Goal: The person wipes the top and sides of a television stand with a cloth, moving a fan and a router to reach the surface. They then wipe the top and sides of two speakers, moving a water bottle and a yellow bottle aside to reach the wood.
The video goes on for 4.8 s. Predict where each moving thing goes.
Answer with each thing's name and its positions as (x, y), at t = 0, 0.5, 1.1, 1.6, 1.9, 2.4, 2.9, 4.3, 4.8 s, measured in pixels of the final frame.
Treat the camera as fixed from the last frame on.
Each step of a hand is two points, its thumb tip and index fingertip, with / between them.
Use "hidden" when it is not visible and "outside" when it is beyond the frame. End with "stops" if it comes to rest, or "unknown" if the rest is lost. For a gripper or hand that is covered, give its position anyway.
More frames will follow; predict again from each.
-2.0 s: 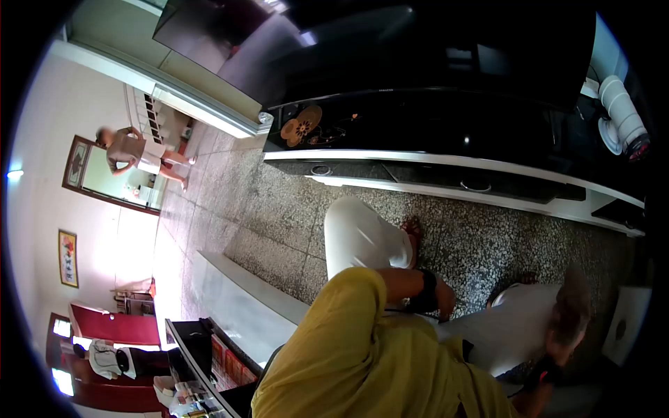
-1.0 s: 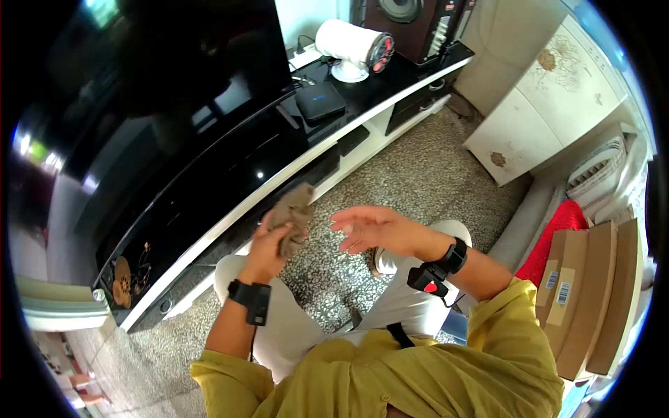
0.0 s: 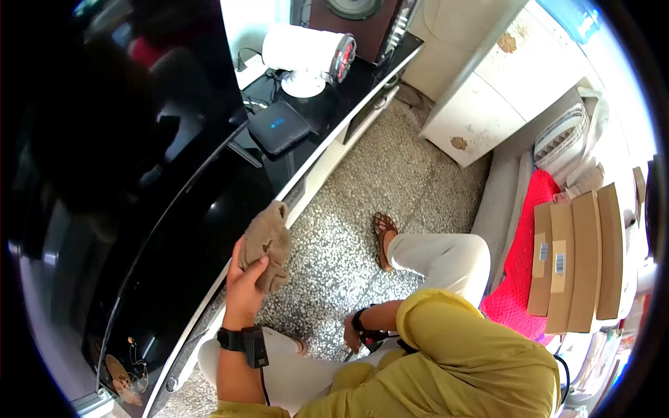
brown cleaning cloth: (268, 245) (265, 251) (250, 252) (258, 254) (248, 278) (319, 243) (326, 106) (310, 102) (353, 77)
small dark stool: (353, 353) (353, 354) (353, 355) (359, 329) (365, 314) stops
left hand: (265, 256)/(255, 229) (263, 265)/(252, 236) (249, 268)/(237, 243) (258, 275)/(242, 243) (257, 297)/(232, 271) (350, 297)/(316, 259) (280, 162)/(260, 148) (318, 146)/(314, 127) (325, 144)/(327, 130)
right hand: (356, 354)/(355, 346) (355, 350)/(355, 344) (364, 356)/(362, 353) (366, 324)/(365, 323) (300, 301)/(295, 300) (324, 237)/(310, 229) (328, 115)/(331, 106) (326, 115)/(315, 106) (366, 93)/(355, 83)

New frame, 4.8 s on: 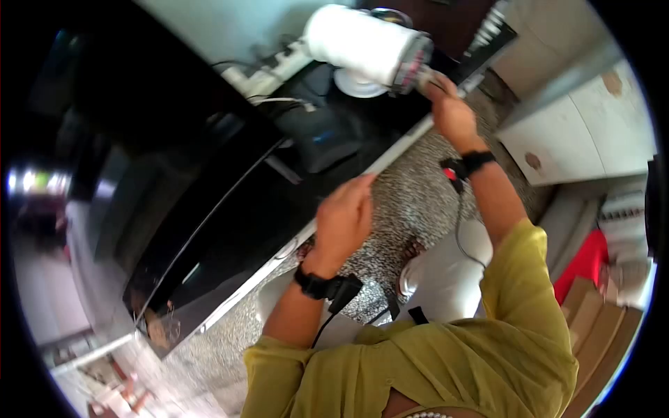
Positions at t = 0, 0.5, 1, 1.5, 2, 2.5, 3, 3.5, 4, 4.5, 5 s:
brown cleaning cloth: (426, 80) (388, 121) (423, 100) (429, 56) (431, 50) (495, 155) (433, 71) (379, 102) (367, 118) (304, 93) (307, 86)
left hand: (366, 192)/(371, 175) (385, 206)/(385, 193) (379, 198)/(378, 183) (388, 216)/(391, 194) (385, 211)/(386, 195) (379, 219)/(382, 202) (375, 218)/(378, 202) (376, 218)/(377, 205) (368, 220)/(369, 213) (362, 221)/(370, 210) (365, 220)/(372, 208)
right hand: (439, 106)/(428, 89) (397, 152)/(385, 132) (437, 133)/(422, 114) (428, 77)/(422, 69) (431, 72)/(427, 57) (495, 151)/(494, 145) (428, 86)/(434, 65) (377, 121)/(384, 101) (382, 146)/(381, 118) (333, 101)/(320, 83) (327, 101)/(328, 98)

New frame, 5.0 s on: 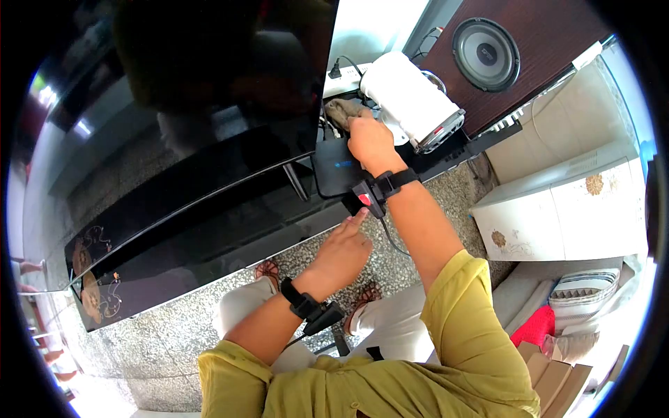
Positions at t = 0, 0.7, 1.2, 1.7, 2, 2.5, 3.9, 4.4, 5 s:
brown cleaning cloth: (343, 112) (430, 167) (439, 166) (429, 174) (456, 159) (466, 162) (310, 302) (352, 246) (272, 256)
left hand: (358, 253)/(366, 243) (367, 251)/(374, 238) (380, 244)/(383, 234) (379, 230)/(380, 219) (377, 230)/(377, 220) (363, 237)/(362, 220) (198, 337)/(197, 329) (197, 286)/(196, 274) (214, 265)/(216, 257)
right hand: (356, 133)/(356, 131) (438, 197)/(436, 179) (415, 189)/(425, 166) (400, 205)/(420, 178) (436, 179)/(446, 156) (441, 172)/(464, 158) (309, 301)/(313, 286) (368, 232)/(356, 230) (275, 260)/(277, 248)

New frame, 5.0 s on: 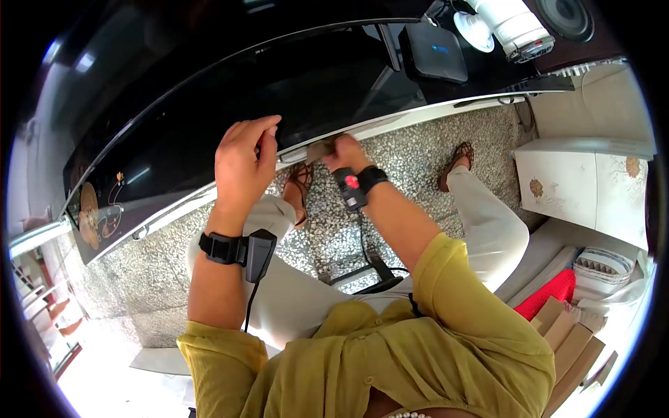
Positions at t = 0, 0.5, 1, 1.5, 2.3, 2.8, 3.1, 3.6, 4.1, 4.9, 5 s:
brown cleaning cloth: (321, 150) (381, 132) (359, 140) (349, 136) (353, 259) (328, 274) (319, 296) (315, 305) (267, 289) (342, 145) (342, 131)
left hand: (272, 129)/(277, 117) (274, 131)/(277, 120) (264, 131)/(268, 120) (275, 138)/(280, 127) (342, 268)/(331, 234) (319, 273)/(305, 240) (303, 308)/(282, 282) (288, 325)/(268, 309) (270, 298)/(261, 287) (263, 287)/(258, 269) (260, 285)/(256, 267)
right hand: (324, 155)/(327, 142) (398, 120)/(394, 113) (360, 129)/(356, 122) (367, 123)/(359, 117) (375, 245)/(351, 230) (339, 267)/(315, 256) (331, 286)/(306, 282) (320, 284)/(304, 265) (275, 311)/(258, 264) (348, 147)/(350, 133) (351, 127)/(347, 120)

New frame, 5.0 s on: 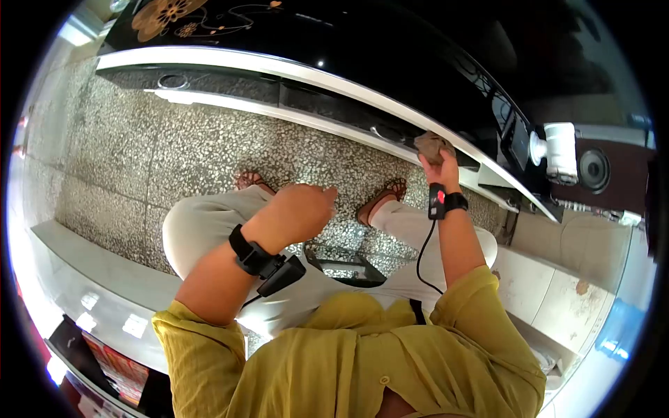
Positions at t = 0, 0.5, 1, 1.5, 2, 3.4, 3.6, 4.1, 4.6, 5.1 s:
brown cleaning cloth: (431, 146) (311, 100) (345, 130) (435, 163) (349, 143) (340, 216) (230, 215) (232, 251) (216, 163) (166, 87)
left hand: (328, 214)/(332, 194) (317, 226)/(318, 217) (301, 209)/(293, 204) (321, 209)/(316, 196) (319, 193)/(317, 178) (326, 222)/(333, 195) (205, 245)/(215, 198) (228, 249)/(229, 242) (218, 160)/(216, 160) (173, 88)/(158, 94)
right hand: (442, 148)/(438, 142) (322, 96)/(310, 86) (350, 127)/(347, 117) (440, 164)/(442, 156) (351, 143)/(348, 137) (408, 217)/(385, 192) (444, 178)/(425, 160) (436, 131)/(422, 123) (433, 85)/(435, 101) (432, 89)/(433, 103)

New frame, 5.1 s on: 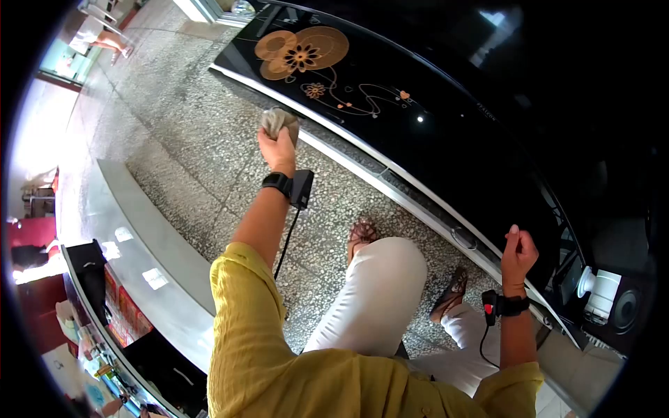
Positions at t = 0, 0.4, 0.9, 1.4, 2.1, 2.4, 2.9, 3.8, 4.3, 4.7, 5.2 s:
brown cleaning cloth: (279, 124) (369, 176) (291, 128) (393, 200) (346, 292) (483, 368) (523, 409) (559, 365) (572, 323) (580, 327) (591, 311)
left hand: (287, 129)/(270, 127) (373, 181)/(361, 169) (302, 132)/(290, 127) (386, 207)/(388, 190) (343, 292)/(348, 267) (479, 372)/(488, 338) (497, 396)/(513, 374) (537, 305)/(544, 300) (537, 298)/(548, 299) stops
right hand: (513, 226)/(509, 238) (512, 225)/(509, 238) (513, 226)/(510, 238) (513, 224)/(513, 239) (514, 228)/(511, 234) (464, 394)/(517, 346) (524, 416)/(541, 393) (558, 366)/(565, 363) (565, 327)/(574, 323) (575, 332)/(582, 327) (580, 315)/(587, 312)

